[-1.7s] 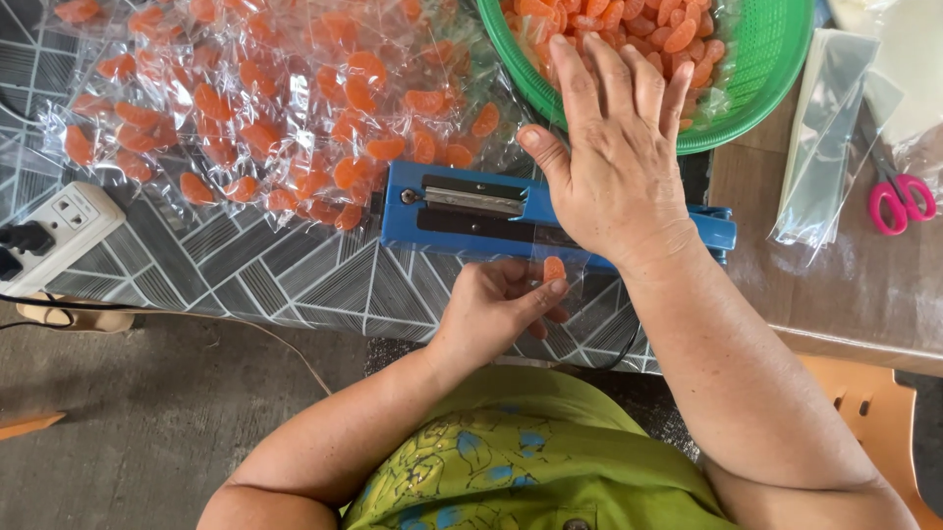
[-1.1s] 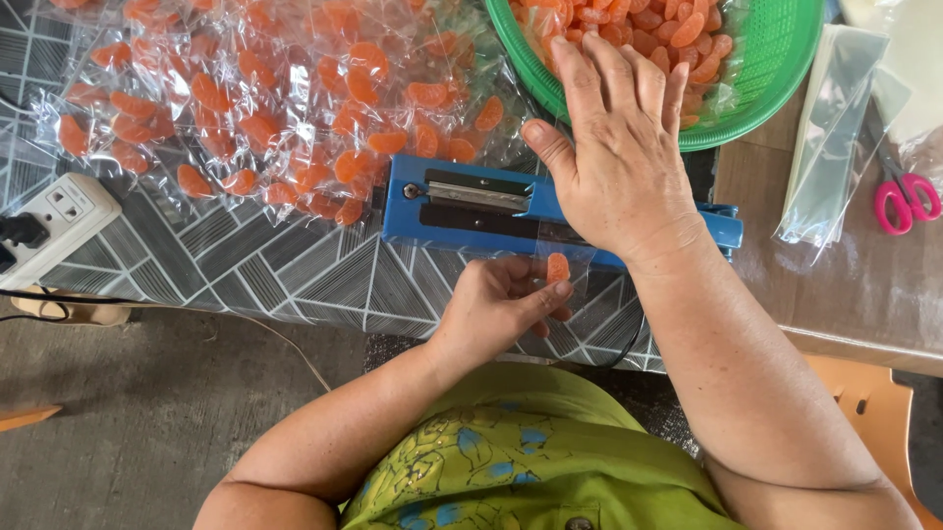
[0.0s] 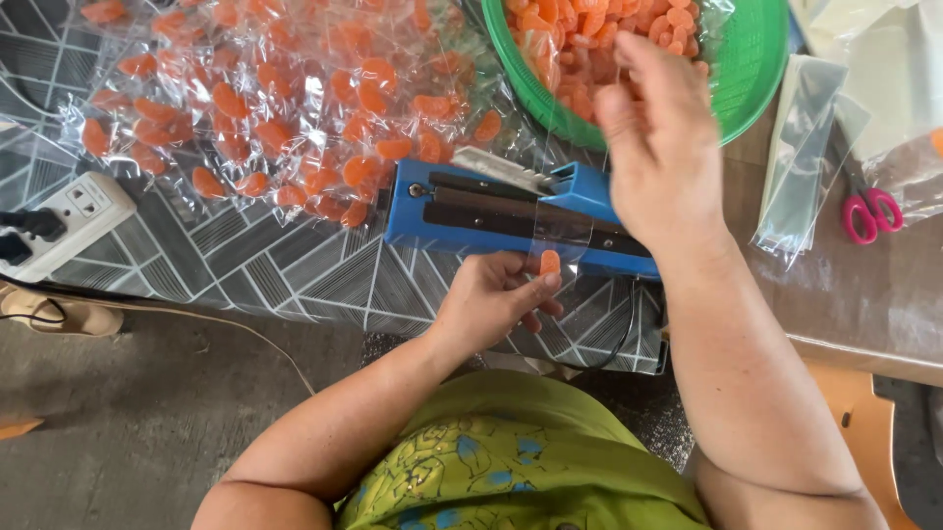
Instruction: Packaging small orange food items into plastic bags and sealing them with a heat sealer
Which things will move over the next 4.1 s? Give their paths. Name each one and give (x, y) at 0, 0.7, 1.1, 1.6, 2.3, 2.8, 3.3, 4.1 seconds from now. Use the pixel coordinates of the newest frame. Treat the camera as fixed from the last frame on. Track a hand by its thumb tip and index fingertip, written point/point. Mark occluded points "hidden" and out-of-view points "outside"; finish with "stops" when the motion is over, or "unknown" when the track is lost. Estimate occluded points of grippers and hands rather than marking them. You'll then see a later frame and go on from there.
blue heat sealer arm: (604, 196) (664, 188) stops
clear plastic bag with orange candy: (554, 261) (555, 248) (561, 248) (586, 270) (560, 261) (570, 284) (612, 274) (607, 265)
orange candy slice: hidden hidden hidden hidden hidden (659, 60) (658, 210) (608, 240)
left hand: (560, 274)/(558, 288) (557, 269)/(560, 281) (566, 263)/(564, 274) (583, 292)/(582, 287) (561, 246)/(572, 240) (568, 250)/(567, 249) (595, 261)/(613, 257) (605, 256)/(610, 234)
right hand: (609, 96)/(621, 43) (581, 270)/(561, 206) (612, 275)/(587, 209) (603, 275)/(594, 272) (742, 123)/(728, 139) (663, 72)/(663, 49) (687, 210)/(695, 190) (638, 235)/(614, 222)

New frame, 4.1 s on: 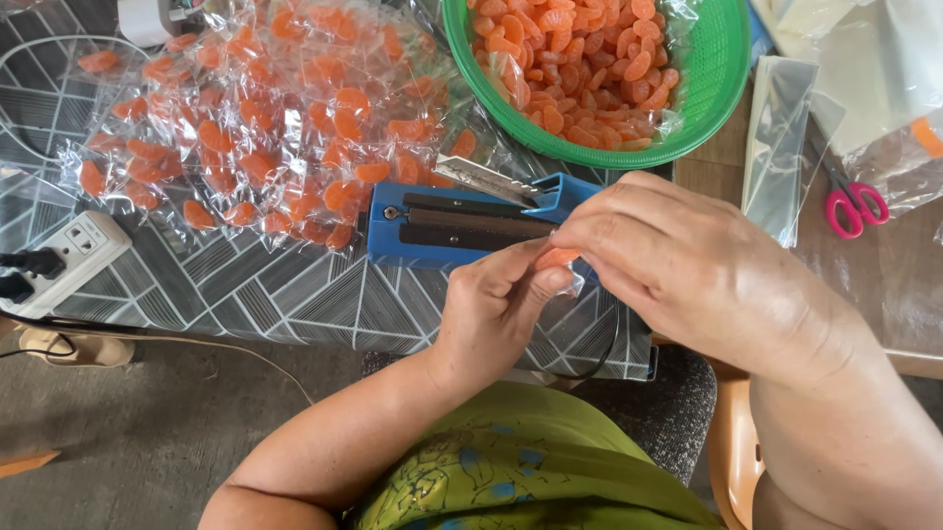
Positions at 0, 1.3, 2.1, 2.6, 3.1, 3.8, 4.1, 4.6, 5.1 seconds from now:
blue heat sealer arm: (578, 196) (578, 196) (578, 196) (578, 196) (578, 196) (574, 220) stops
clear plastic bag with orange candy: (564, 283) (552, 300) (507, 299) (505, 294) (507, 289) (530, 284) stops
orange candy slice: (557, 259) (549, 290) hidden hidden (508, 261) (532, 258) stops
left hand: (564, 273)/(571, 251) (560, 314)/(572, 268) (525, 306)/(530, 316) (522, 295)/(538, 298) (508, 280)/(528, 293) (531, 278)/(557, 281) (538, 283)/(559, 280) (551, 304)/(560, 288) (551, 303)/(561, 286)
right hand: (586, 253)/(561, 242) (575, 288)/(567, 271) (518, 318)/(498, 269) (516, 286)/(495, 224) (514, 287)/(500, 231) (503, 149)/(514, 83) (498, 155)/(508, 92) (500, 155)/(531, 77) (499, 159)/(523, 81)

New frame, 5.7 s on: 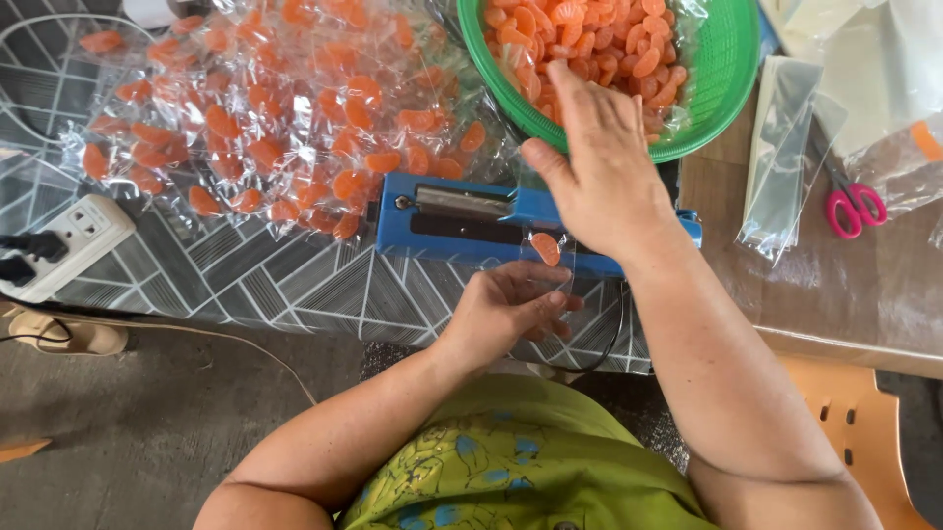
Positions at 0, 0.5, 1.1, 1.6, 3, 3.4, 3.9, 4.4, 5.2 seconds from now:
blue heat sealer arm: (601, 216) (620, 208) (620, 208) (620, 208) (597, 218) (594, 219) (597, 221) (616, 208) (616, 208)
left hand: (564, 296)/(570, 279) (559, 292)/(566, 275) (549, 274)/(559, 271) (544, 268)/(549, 287) (553, 295)/(561, 286) (553, 292)/(562, 281) (552, 292)/(555, 279) (545, 289)/(552, 278) (545, 281)/(553, 279)
right hand: (535, 139)/(562, 66) (595, 276)/(565, 237) (576, 250)/(532, 215) (689, 247)/(671, 228) (526, 142)/(542, 85) (526, 144)/(543, 87) (529, 140)/(550, 81) (635, 250)/(632, 233) (599, 273)/(570, 212)

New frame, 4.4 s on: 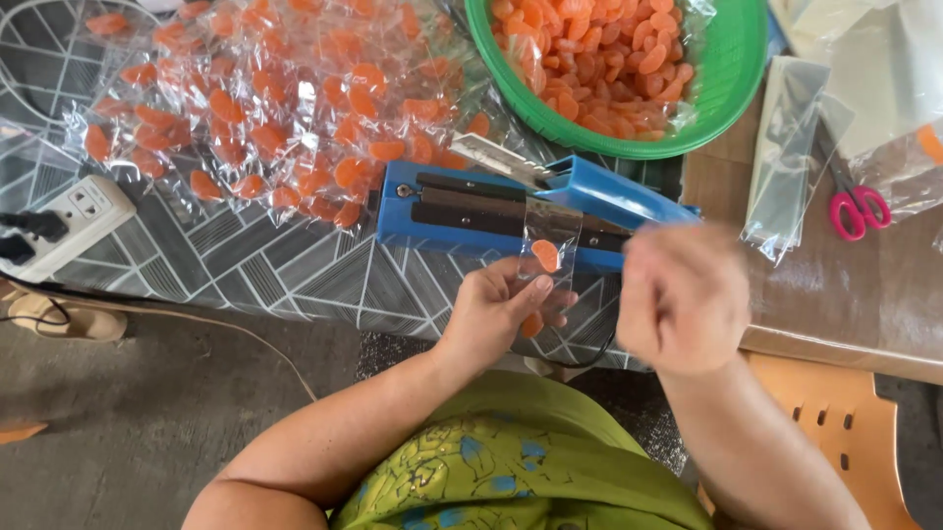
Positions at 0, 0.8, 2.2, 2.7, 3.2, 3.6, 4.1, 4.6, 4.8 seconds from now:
clear plastic bag with orange candy: (544, 277) (545, 277) (563, 268) (562, 270) (561, 271) (557, 269) (556, 273) (580, 265) (585, 277)
orange candy slice: (545, 255) (547, 257) (564, 239) (563, 241) (563, 240) (560, 240) (571, 241) (583, 242) (582, 272)
left hand: (548, 282)/(555, 272) (548, 273)/(556, 272) (575, 265)/(579, 267) (576, 273)/(581, 272) (577, 277)/(585, 279) (559, 261)/(580, 265) (560, 264)/(576, 267) (576, 258)/(576, 248) (582, 288)/(581, 282)
right hand: (640, 241)/(638, 224) (603, 267)/(575, 204) (531, 138)/(557, 68) (532, 140)/(554, 74) (548, 136)/(577, 69) (610, 276)/(608, 255) (582, 256)/(554, 216) (600, 275)/(580, 266) (604, 267)/(579, 265)

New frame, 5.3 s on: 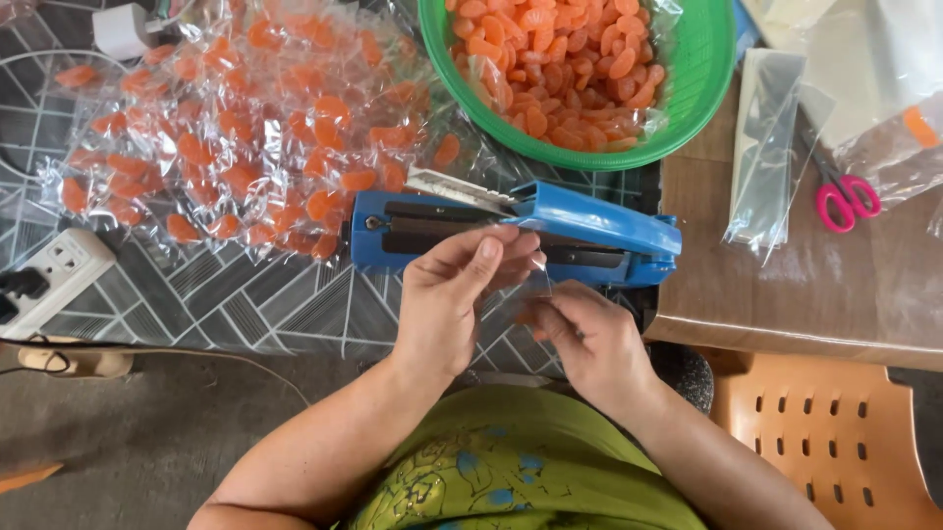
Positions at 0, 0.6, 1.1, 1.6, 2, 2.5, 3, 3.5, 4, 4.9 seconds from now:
blue heat sealer arm: (597, 222) (597, 222) (597, 222) (597, 222) (597, 222) (597, 222) (597, 222) (597, 222) (557, 222) (571, 228)
clear plastic bag with orange candy: (535, 287) (497, 283) (526, 279) (529, 296) (523, 308) (526, 314) (514, 297) (511, 292) (518, 292) (519, 295)
orange candy slice: hidden hidden (615, 201) (540, 283) (531, 282) (526, 314) (519, 274) (510, 278) (520, 268) (518, 270)
left hand: (496, 240)/(513, 229) (536, 289)/(526, 287) (531, 284)/(517, 255) (545, 305)/(537, 261) (540, 331)/(543, 280) (542, 332)/(546, 308) (522, 285)/(525, 283) (519, 300)/(530, 301) (513, 281)/(533, 290) (513, 291)/(528, 292)
right hand: (537, 308)/(527, 311) (638, 93)/(611, 56) (636, 188)/(616, 170) (549, 287)/(545, 270) (558, 292)/(533, 281) (543, 308)/(533, 295) (525, 297)/(532, 277) (491, 346)/(492, 232) (531, 150)/(519, 63) (478, 163)/(495, 92)

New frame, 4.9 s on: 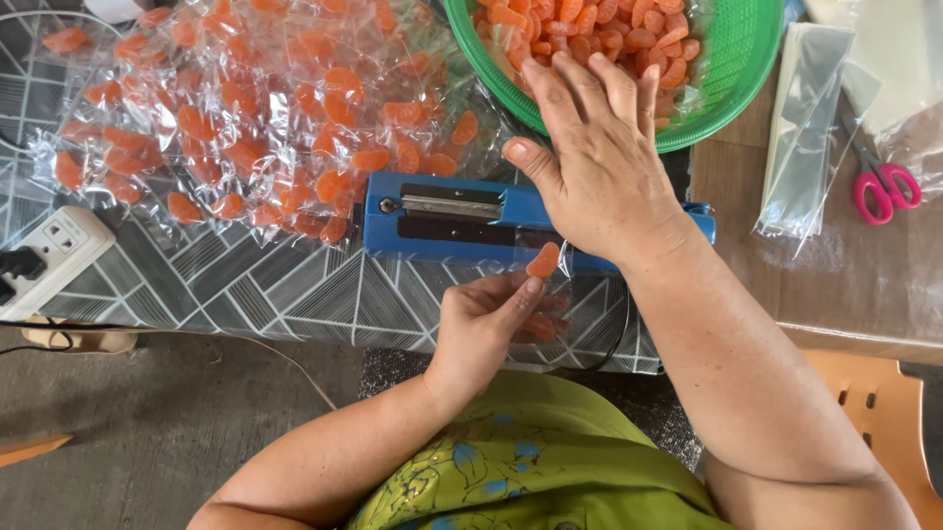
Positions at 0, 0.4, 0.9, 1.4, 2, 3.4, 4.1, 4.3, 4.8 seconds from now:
blue heat sealer arm: (604, 218) (597, 216) (595, 218) (595, 216) (627, 211) stops
clear plastic bag with orange candy: (542, 287) (542, 286) (541, 286) (540, 281) (541, 284) (549, 282) (553, 308) (561, 293) (596, 326)
orange candy slice: (538, 325) (538, 329) (541, 330) (539, 322) (537, 324) hidden (522, 376) hidden hidden
orange candy slice: (542, 261) (542, 261) (541, 263) (540, 260) (542, 260) (551, 262) (550, 302) (556, 282) (599, 313)
pink-handled scissors: (877, 177) (877, 177) (877, 177) (877, 177) (877, 177) (877, 177) (850, 269) (824, 307) (649, 406)
left hand: (537, 283)/(551, 283) (546, 288)/(558, 294) (556, 300)/(560, 290) (551, 296)/(557, 287) (538, 294)/(547, 282) (557, 309)/(561, 282) (529, 349)/(562, 319) (535, 339)/(562, 293) (568, 374)/(606, 324)
right hand: (508, 145)/(526, 65) (504, 147)/(521, 78) (507, 146)/(527, 76) (505, 146)/(528, 79) (617, 118)/(617, 81) (627, 300)/(606, 263) (842, 296)/(881, 250) (820, 338)/(848, 290) (643, 454)/(628, 387)

